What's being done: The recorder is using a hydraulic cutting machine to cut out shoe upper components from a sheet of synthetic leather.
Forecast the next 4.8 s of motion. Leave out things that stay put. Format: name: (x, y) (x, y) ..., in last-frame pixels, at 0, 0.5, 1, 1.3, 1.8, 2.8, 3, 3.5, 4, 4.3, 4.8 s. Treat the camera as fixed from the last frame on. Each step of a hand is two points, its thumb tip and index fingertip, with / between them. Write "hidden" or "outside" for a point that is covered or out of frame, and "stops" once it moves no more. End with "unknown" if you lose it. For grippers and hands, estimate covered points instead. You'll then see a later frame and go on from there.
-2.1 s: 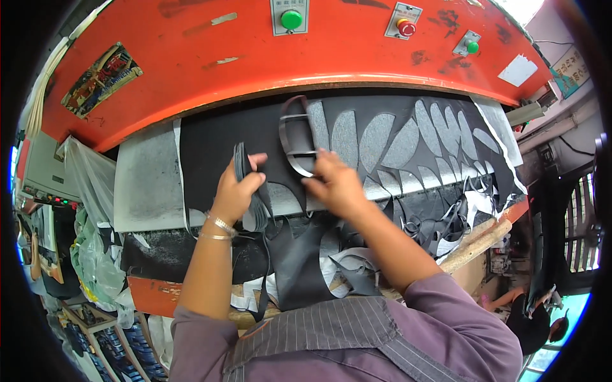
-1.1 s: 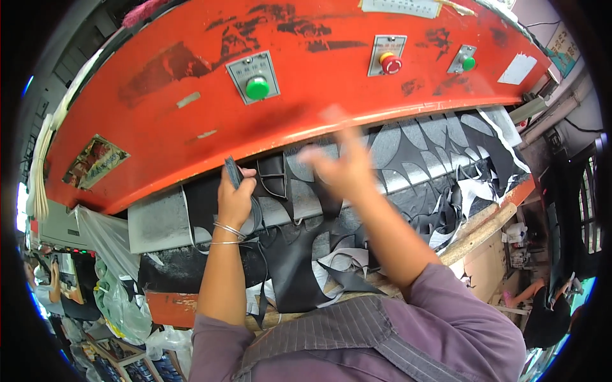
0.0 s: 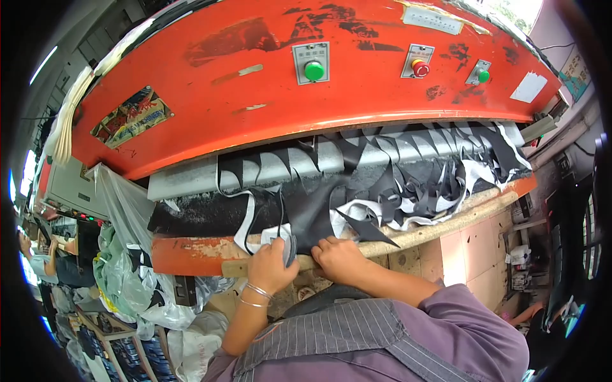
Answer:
curved metal cutting die: (308, 143) (315, 130) (286, 135) (285, 135) (287, 150) (287, 150) (292, 149) (315, 140) (251, 167) (272, 130) (269, 143)
stack of cut leather pieces: (288, 248) (254, 164) (264, 165) (262, 165) (255, 137) (276, 256) (277, 258) (248, 184) (219, 177) (228, 162) (240, 170)
left hand: (292, 260)/(279, 251) (262, 163)/(263, 158) (272, 158)/(271, 152) (271, 160)/(271, 145) (267, 126)/(261, 123) (281, 268)/(268, 260) (280, 271)/(267, 262) (241, 156)/(253, 159) (215, 151)/(222, 157) (233, 146)/(229, 143) (249, 158)/(248, 153)
right hand: (320, 266)/(320, 255) (317, 158)/(328, 154) (284, 166)/(290, 155) (283, 166)/(289, 156) (354, 91)/(380, 78) (272, 194)/(284, 174) (274, 161)/(298, 147) (292, 147)/(307, 132) (244, 195)/(255, 171) (249, 152)/(275, 140) (259, 174)/(265, 145)

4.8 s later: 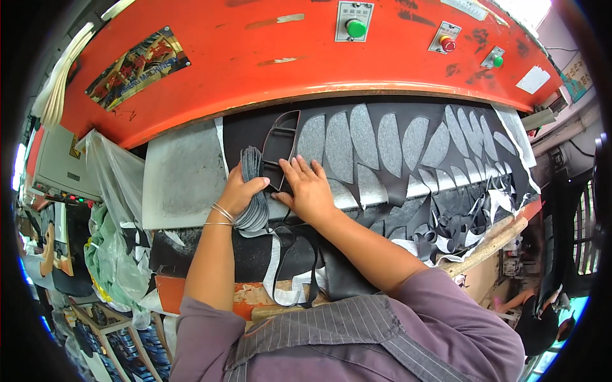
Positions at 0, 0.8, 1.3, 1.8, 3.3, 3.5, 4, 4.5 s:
curved metal cutting die: (281, 149) hidden hidden (296, 163) (257, 180) (257, 180) hidden hidden
stack of cut leather pieces: (252, 191) (436, 112) (285, 312) (278, 316) (208, 214) (339, 150) (412, 187) (298, 309)
left hand: (264, 177)/(261, 167) (442, 156)/(435, 116) (296, 311)/(277, 291) (290, 311)/(273, 293) (226, 197)/(226, 186) (351, 180)/(332, 144) (404, 240)/(391, 209) (307, 314)/(286, 295)
right hand: (277, 196)/(285, 160) (539, 93)/(543, 110) (509, 140)/(513, 126) (293, 196)/(302, 158) (292, 198)/(303, 147) (511, 97)/(518, 93) (549, 130)/(540, 125) (373, 174)/(384, 137)

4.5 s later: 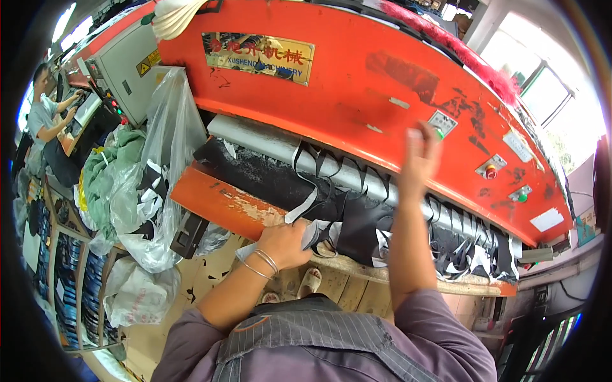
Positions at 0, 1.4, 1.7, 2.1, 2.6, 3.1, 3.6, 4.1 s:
curved metal cutting die: hidden (348, 175) (407, 215) stops
stack of cut leather pieces: (308, 235) (338, 175) (302, 202) (251, 355) outside outside hidden hidden
black synthetic leather sheet: (392, 210) (392, 210) (392, 210) (392, 210) (392, 210) (392, 210) (394, 190) (403, 193)
left hand: (308, 250)/(299, 226) (319, 177)/(321, 167) (229, 160)/(241, 170) (213, 355)/(217, 346) outside (261, 184)/(251, 183) (287, 118)/(275, 118) (266, 139)/(258, 138)
right hand: (415, 133)/(423, 125) (335, 215)/(326, 188) (401, 215)/(398, 195) (465, 185)/(464, 180) (370, 161)/(361, 155) (465, 177)/(465, 166) (478, 211)/(478, 202) (480, 231)/(480, 219)

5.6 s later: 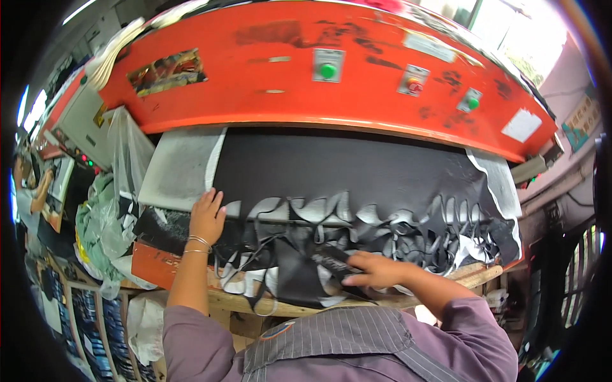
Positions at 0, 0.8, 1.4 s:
curved metal cutting die: (342, 271) (229, 182) (225, 182)
right hand: (349, 285)/(347, 270) (264, 185)/(234, 173) (244, 216)/(248, 191)

